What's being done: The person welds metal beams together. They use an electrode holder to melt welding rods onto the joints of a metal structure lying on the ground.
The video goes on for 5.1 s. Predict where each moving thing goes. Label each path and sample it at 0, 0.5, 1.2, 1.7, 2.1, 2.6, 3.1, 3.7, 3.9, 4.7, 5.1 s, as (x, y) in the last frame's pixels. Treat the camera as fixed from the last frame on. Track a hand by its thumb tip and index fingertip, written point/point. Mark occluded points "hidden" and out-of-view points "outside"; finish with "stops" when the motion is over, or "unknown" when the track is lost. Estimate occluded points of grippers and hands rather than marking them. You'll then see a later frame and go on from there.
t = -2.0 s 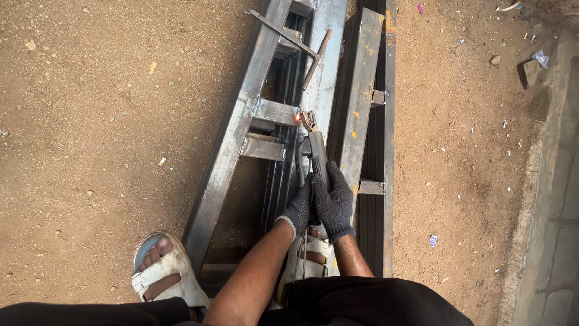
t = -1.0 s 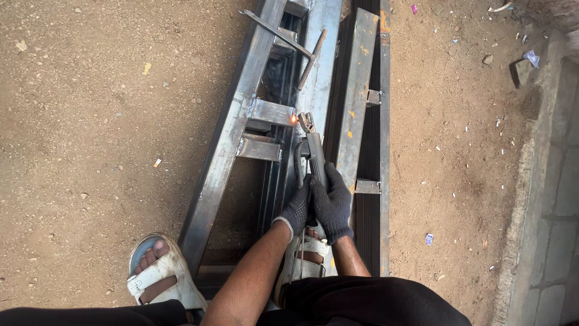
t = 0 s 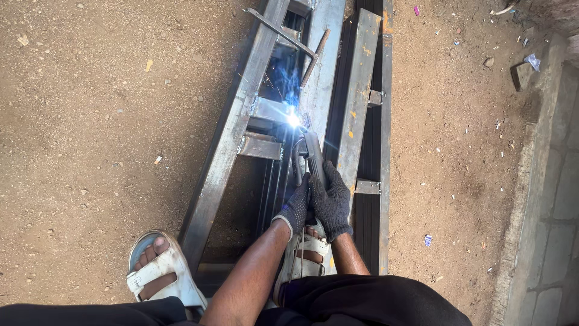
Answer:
black electrode holder: (314, 156) (315, 159) (314, 159) (323, 160) (374, 153) (451, 147) (482, 161) (449, 136) (446, 135) (427, 140) (427, 141)
bunch of welding rods: (303, 240) (303, 237) (302, 237) (301, 236) (354, 189) (419, 160) (393, 144) (358, 76) (378, 57) (359, 76) (360, 73)
long welding rod: hidden hidden hidden hidden hidden hidden hidden hidden hidden (361, 87) (357, 72)
short welding rod stub: hidden hidden hidden (306, 122) (363, 112) hidden hidden (443, 105) (437, 104) (414, 112) (415, 113)
left hand: (309, 174)/(319, 178) (307, 174)/(319, 180) (305, 174)/(316, 176) (317, 173)/(327, 181) (375, 168)/(375, 177) (443, 173)/(422, 158) (416, 131)/(404, 144) (378, 62)/(369, 78) (395, 48)/(385, 63) (376, 66)/(356, 79) (375, 67)/(359, 83)
right hand: (313, 179)/(328, 165) (314, 182)/(328, 167) (313, 183)/(326, 168) (325, 181)/(333, 167) (384, 181)/(379, 169) (436, 176)/(427, 163) (478, 171)/(454, 163) (435, 147)/(444, 158) (432, 149)/(442, 157) (416, 156)/(429, 159) (415, 157)/(426, 162)

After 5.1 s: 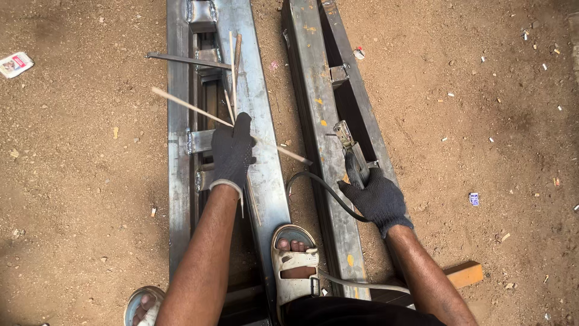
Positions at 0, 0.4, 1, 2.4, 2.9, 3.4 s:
black electrode holder: (355, 161) (361, 162) (353, 183) (375, 178) (339, 172) (322, 182)
bunch of welding rods: (237, 125) (199, 101) (229, 118) (227, 58) (123, 38) (123, 46)
long welding rod: (233, 126) (189, 113) (234, 123) (330, 98) (270, 87) (259, 90)
left hand: (245, 117)/(247, 131) (218, 92)/(225, 97) (240, 113)/(245, 118) (264, 71)/(246, 58) (207, 64)/(159, 52) (199, 64)/(145, 61)
right hand: (340, 186)/(366, 181) (343, 179)/(362, 187) (356, 204)/(345, 202) (387, 200)/(369, 187) (357, 195)/(332, 177) (335, 200)/(312, 200)

